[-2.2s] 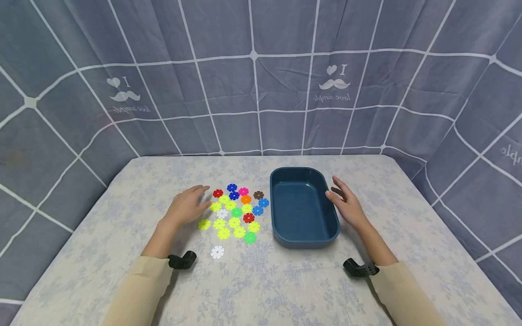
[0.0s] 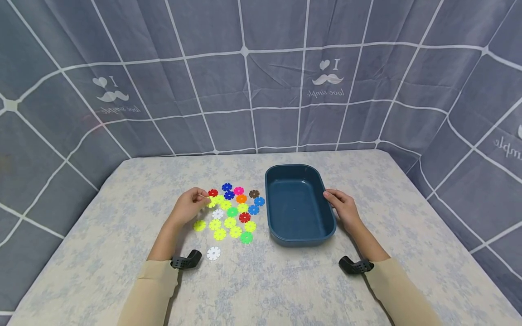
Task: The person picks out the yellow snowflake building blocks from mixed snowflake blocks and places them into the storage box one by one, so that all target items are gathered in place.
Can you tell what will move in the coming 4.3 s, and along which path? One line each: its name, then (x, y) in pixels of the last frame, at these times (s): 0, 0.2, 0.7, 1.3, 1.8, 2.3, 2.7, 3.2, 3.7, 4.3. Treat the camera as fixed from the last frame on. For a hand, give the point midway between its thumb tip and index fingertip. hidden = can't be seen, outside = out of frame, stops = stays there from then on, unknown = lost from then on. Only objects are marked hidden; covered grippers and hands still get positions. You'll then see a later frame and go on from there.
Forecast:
yellow snowflake block: (210, 203) (214, 199) (236, 190) (267, 188) (278, 186) (287, 181) (293, 178) (299, 174) (305, 180) (303, 185)
left hand: (205, 199) (210, 196) (231, 187) (262, 184) (273, 182) (282, 178) (289, 174) (296, 171) (301, 175) (296, 184)

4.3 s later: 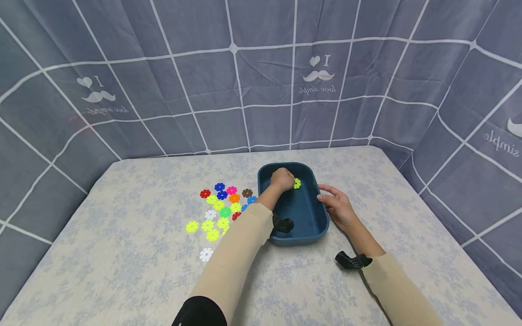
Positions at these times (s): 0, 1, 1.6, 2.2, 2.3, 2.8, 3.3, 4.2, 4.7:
left hand: (289, 182) (288, 183) (293, 179) (284, 171) (279, 170) (249, 174) (217, 186) (188, 208) (188, 219)

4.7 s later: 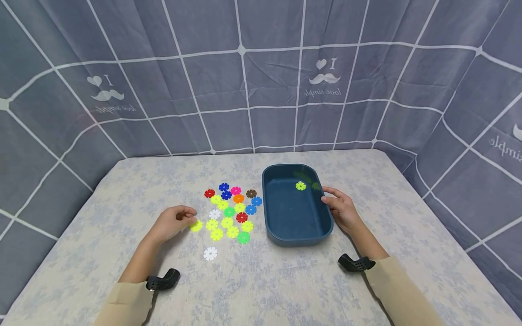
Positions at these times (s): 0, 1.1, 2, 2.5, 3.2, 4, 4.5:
yellow snowflake block: (197, 225) (196, 225) (193, 220) (198, 219) (228, 207) (257, 197) (265, 194)
left hand: (193, 218) (195, 227) (193, 220) (197, 219) (226, 206) (255, 196) (265, 194)

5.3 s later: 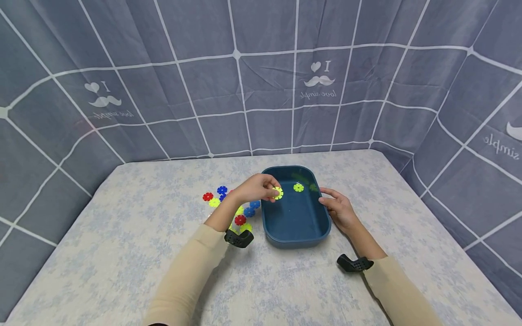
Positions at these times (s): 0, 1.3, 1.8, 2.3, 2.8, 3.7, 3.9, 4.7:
yellow snowflake block: (277, 193) (297, 179) (304, 181) (302, 194) stops
left hand: (278, 192) (297, 177) (302, 180) (300, 192) (298, 195) (297, 196) (297, 196) (297, 178)

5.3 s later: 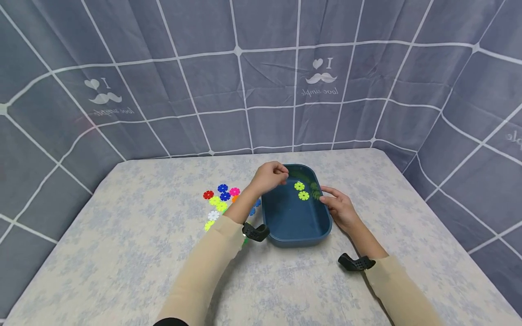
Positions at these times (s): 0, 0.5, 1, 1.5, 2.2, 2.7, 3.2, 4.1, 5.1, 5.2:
yellow snowflake block: (214, 201) (214, 201) (214, 201) (214, 201) (214, 201) (214, 201) (216, 199) (214, 199) (221, 190) (222, 189)
left hand: (285, 174) (261, 177) (242, 185) (221, 190) (208, 196) (212, 198) (212, 199) (210, 197) (215, 187) (217, 186)

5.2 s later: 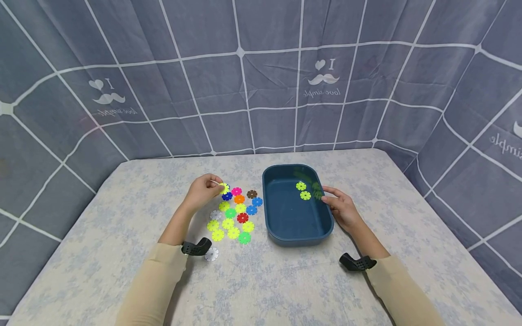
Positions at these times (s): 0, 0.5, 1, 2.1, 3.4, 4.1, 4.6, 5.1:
yellow snowflake block: (224, 188) (236, 184) (247, 182) (275, 179) (300, 180) (308, 187) (311, 193) (309, 203)
left hand: (219, 186) (231, 181) (244, 179) (271, 176) (296, 177) (306, 183) (308, 191) (305, 202)

